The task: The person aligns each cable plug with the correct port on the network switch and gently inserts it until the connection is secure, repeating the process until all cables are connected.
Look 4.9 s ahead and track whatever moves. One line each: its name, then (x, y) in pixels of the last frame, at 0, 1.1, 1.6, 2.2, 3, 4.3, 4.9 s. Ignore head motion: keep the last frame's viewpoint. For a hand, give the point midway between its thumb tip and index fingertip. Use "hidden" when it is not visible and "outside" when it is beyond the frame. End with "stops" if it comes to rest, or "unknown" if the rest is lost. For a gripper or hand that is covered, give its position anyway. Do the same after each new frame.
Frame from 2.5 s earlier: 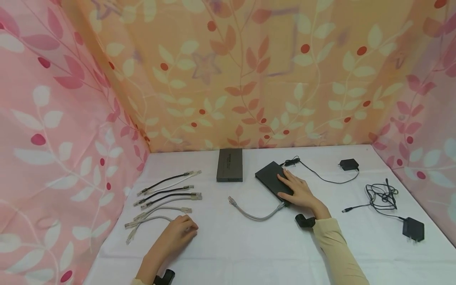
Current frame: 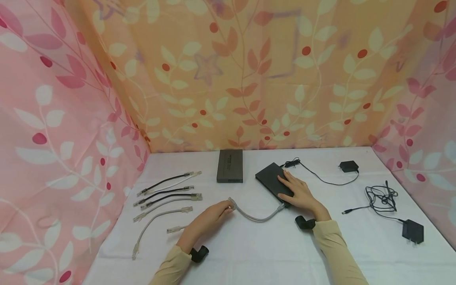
light gray network cable: (185, 226) (225, 208) (233, 209) (240, 209) (241, 211) stops
left hand: (232, 211) (261, 201) (267, 201) (271, 200) stops

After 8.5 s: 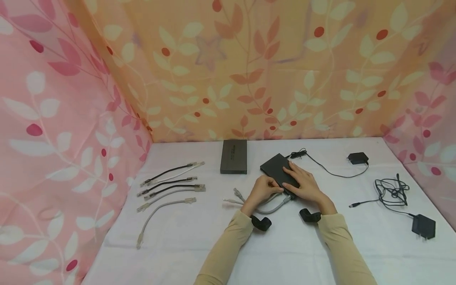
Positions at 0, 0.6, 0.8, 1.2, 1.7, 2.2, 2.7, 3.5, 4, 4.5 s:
light gray network cable: (259, 205) (265, 209) stops
light gray network cable: (158, 207) (158, 207) (158, 207) (158, 207) (158, 207) (158, 207) (158, 207) (159, 208) (159, 209) (203, 190)
left hand: (281, 191) (285, 193) (287, 194) (282, 194) (258, 198) (232, 201) (215, 201) (197, 203) (194, 200) (205, 192)

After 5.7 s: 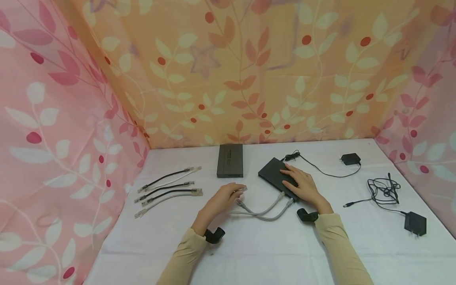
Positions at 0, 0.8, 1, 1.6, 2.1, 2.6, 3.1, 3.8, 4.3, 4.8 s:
light gray network cable: (242, 190) (258, 190) (258, 190) (245, 206) (247, 237) (249, 238) (254, 239) (254, 232) (254, 233) (254, 236)
left hand: (244, 191) (261, 190) (259, 191) (269, 186) (271, 189) (271, 189) (274, 188) stops

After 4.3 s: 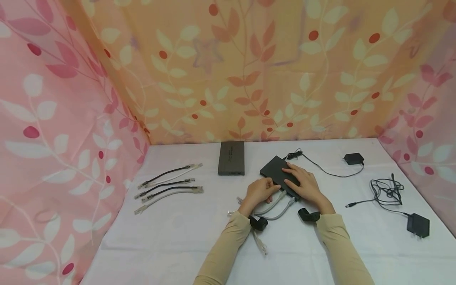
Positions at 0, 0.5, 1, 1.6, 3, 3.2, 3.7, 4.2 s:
light gray network cable: (254, 232) (255, 235) (257, 235) (257, 211) (254, 213) stops
left hand: (277, 190) (276, 190) (276, 191) (277, 191) (250, 190) (242, 189) (221, 188) (205, 191)

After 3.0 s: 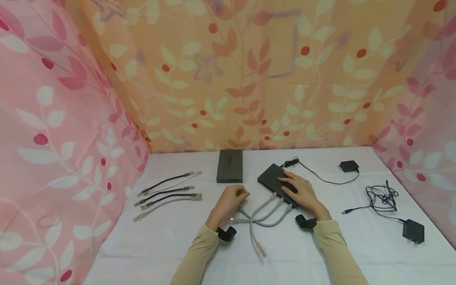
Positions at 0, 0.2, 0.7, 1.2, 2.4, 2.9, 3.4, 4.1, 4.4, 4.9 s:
light gray network cable: (166, 203) (166, 203) (166, 203) (166, 203) (163, 208) (164, 211) (163, 220) (216, 197) (225, 198) (236, 197)
left hand: (248, 196) (240, 195) (219, 194) (203, 197) (196, 203) (199, 200) (204, 196) (218, 198) (224, 198) (236, 196)

